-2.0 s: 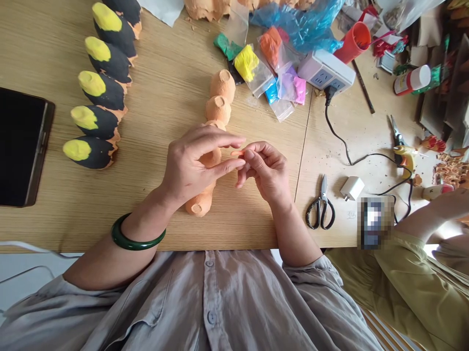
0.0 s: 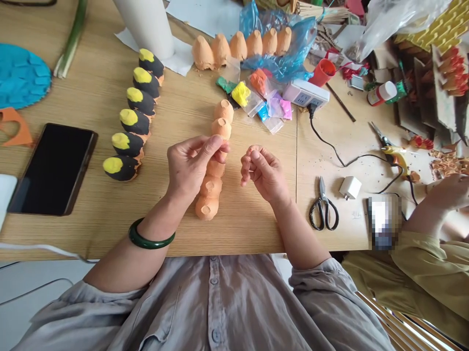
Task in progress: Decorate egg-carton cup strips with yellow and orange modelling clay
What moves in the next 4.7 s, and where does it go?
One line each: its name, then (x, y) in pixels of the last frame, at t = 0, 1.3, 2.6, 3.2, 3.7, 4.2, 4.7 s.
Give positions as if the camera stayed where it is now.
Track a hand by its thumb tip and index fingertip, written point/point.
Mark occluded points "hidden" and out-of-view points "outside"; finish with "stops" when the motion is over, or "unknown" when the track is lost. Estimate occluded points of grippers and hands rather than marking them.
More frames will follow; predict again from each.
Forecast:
small piece of orange clay: (224, 147) (234, 156) (240, 152) (235, 149) (244, 154) (242, 157) (243, 162)
left hand: (224, 132)/(225, 148) (239, 143)/(233, 160) (235, 144)/(233, 150) (235, 140)/(232, 149) (230, 137)/(222, 147) (242, 155)/(236, 164) (250, 160)/(240, 172)
right hand: (250, 147)/(247, 157) (236, 161)/(231, 149) (251, 142)/(243, 144) (244, 143)/(243, 147) (240, 153)/(242, 151) (243, 154)/(241, 153) (244, 154)/(240, 152)

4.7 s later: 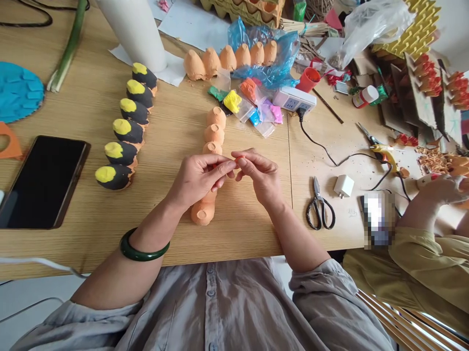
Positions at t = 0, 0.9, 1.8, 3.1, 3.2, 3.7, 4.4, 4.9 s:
orange egg-carton cup strip: (211, 161) (211, 161) (211, 161) (222, 151) (227, 130) (209, 132) (212, 129) (210, 126)
small piece of orange clay: (236, 165) (241, 167) (235, 176) hidden hidden (248, 157) (244, 163) (232, 171)
left hand: (242, 163)/(233, 175) (244, 165)/(235, 178) (229, 160)/(228, 145) (242, 166)/(233, 162) (245, 167)/(234, 157) (235, 148)/(222, 149) (230, 158)/(226, 150) (226, 154)/(224, 145)
right hand: (236, 157)/(232, 155) (242, 157)/(234, 156) (224, 172)/(221, 174) (234, 149)/(238, 160) (240, 150)/(244, 160) (250, 152)/(250, 164) (245, 165)/(244, 164) (235, 173)/(229, 174)

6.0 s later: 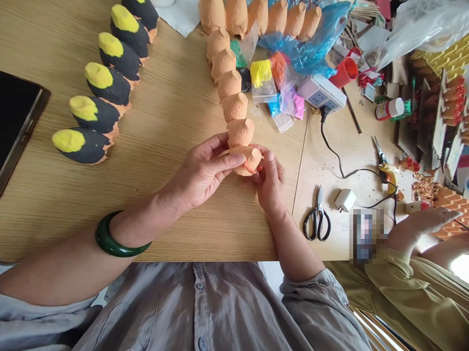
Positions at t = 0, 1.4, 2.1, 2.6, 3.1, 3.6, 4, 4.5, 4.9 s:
orange egg-carton cup strip: (233, 101) (241, 104) (242, 104) (244, 107) (247, 110) (245, 109) (248, 107) (254, 104) (257, 102)
left hand: (249, 153)/(246, 137) (261, 166)/(255, 144) (262, 169)/(245, 143) (251, 183)/(239, 148) (259, 184)/(257, 147) (255, 180)/(246, 149) (254, 179)/(250, 147) (254, 184)/(251, 158) (251, 184)/(252, 157)
right hand: (266, 147)/(247, 148) (261, 153)/(246, 142) (263, 150)/(240, 145) (268, 150)/(249, 149) (266, 155)/(244, 154) (257, 158)/(232, 152) (261, 159)/(244, 148) (258, 150)/(258, 172) (247, 149)/(255, 169)

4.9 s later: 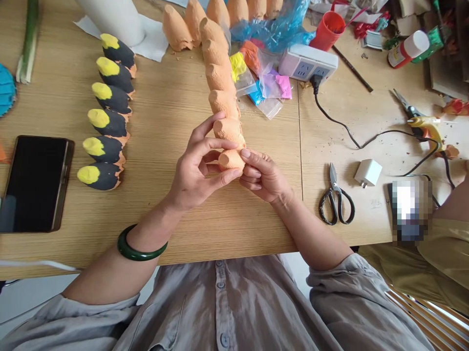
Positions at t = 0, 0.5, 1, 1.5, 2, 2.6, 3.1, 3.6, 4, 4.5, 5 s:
orange egg-carton cup strip: (222, 96) (227, 95) (229, 93) (233, 89) (240, 88) (236, 96) (225, 90) (213, 89) (196, 101) (227, 92) (241, 82)
small piece of orange clay: hidden hidden (241, 168) (240, 164) (237, 164) (233, 164) (233, 167) (243, 167) (249, 168) (257, 168) (244, 175)
left hand: (240, 177)/(236, 150) (237, 169)/(234, 151) (241, 178)/(242, 144) (242, 168)/(241, 143) (239, 167)/(240, 141) (245, 182)/(239, 139) (239, 172)/(245, 138) (229, 175)/(244, 146) (234, 179)/(251, 156) (218, 150)/(222, 152) (244, 180)/(241, 182)
right hand: (230, 144)/(244, 161) (227, 146)/(242, 167) (238, 141)/(253, 163) (240, 134)/(247, 167) (235, 138)/(249, 170) (234, 135)/(248, 166) (237, 144)/(253, 167) (234, 152)/(245, 167) (235, 156)/(251, 171) (258, 134)/(266, 160) (253, 156)/(264, 170)

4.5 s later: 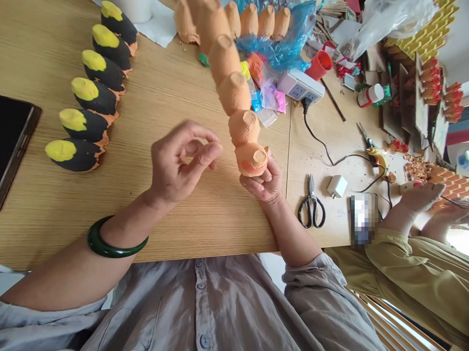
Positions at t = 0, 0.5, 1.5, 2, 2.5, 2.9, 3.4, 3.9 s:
orange egg-carton cup strip: (234, 95) (253, 90) (261, 88) (246, 90) (250, 92) (243, 87) (239, 92) (241, 88)
small piece of orange clay: (251, 170) (242, 174) (243, 166) (236, 167) (235, 162) (234, 159) (234, 156) hidden
left hand: (227, 146)/(226, 149) (253, 176)/(242, 179) (242, 167)/(244, 172) (248, 174)/(243, 176) (237, 154)/(235, 173) (247, 171)/(240, 163) (240, 158)/(234, 175) (238, 159)/(238, 173)
right hand: (256, 138)/(260, 164) (251, 157)/(256, 172) (251, 152)/(260, 167) (253, 158)/(255, 171) (245, 157)/(250, 171) (247, 135)/(257, 169) (241, 143)/(255, 173) (250, 154)/(257, 171)

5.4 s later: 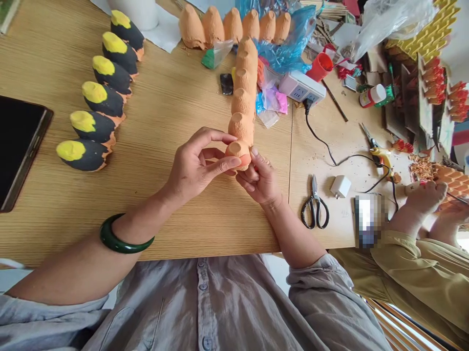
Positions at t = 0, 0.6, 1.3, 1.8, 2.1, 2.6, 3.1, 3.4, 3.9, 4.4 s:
orange egg-carton cup strip: (243, 103) (261, 87) (241, 102) (233, 99) (228, 97) (223, 98) (233, 95) (241, 104) (247, 107) (244, 110)
left hand: (246, 160)/(235, 144) (245, 162)/(232, 145) (239, 165)/(245, 140) (235, 169)/(244, 148) (236, 167)/(245, 145) (243, 168)/(247, 148) (229, 154)/(247, 143) (233, 160)/(246, 139) (240, 158)/(238, 148) (236, 154)/(238, 150)
right hand: (245, 132)/(255, 171) (241, 141)/(250, 182) (245, 138)/(260, 172) (243, 144)/(261, 169) (242, 139)/(256, 165) (247, 143)/(257, 170) (249, 130)/(259, 168) (246, 132)/(253, 167) (244, 136)/(251, 172) (242, 139)/(247, 173)

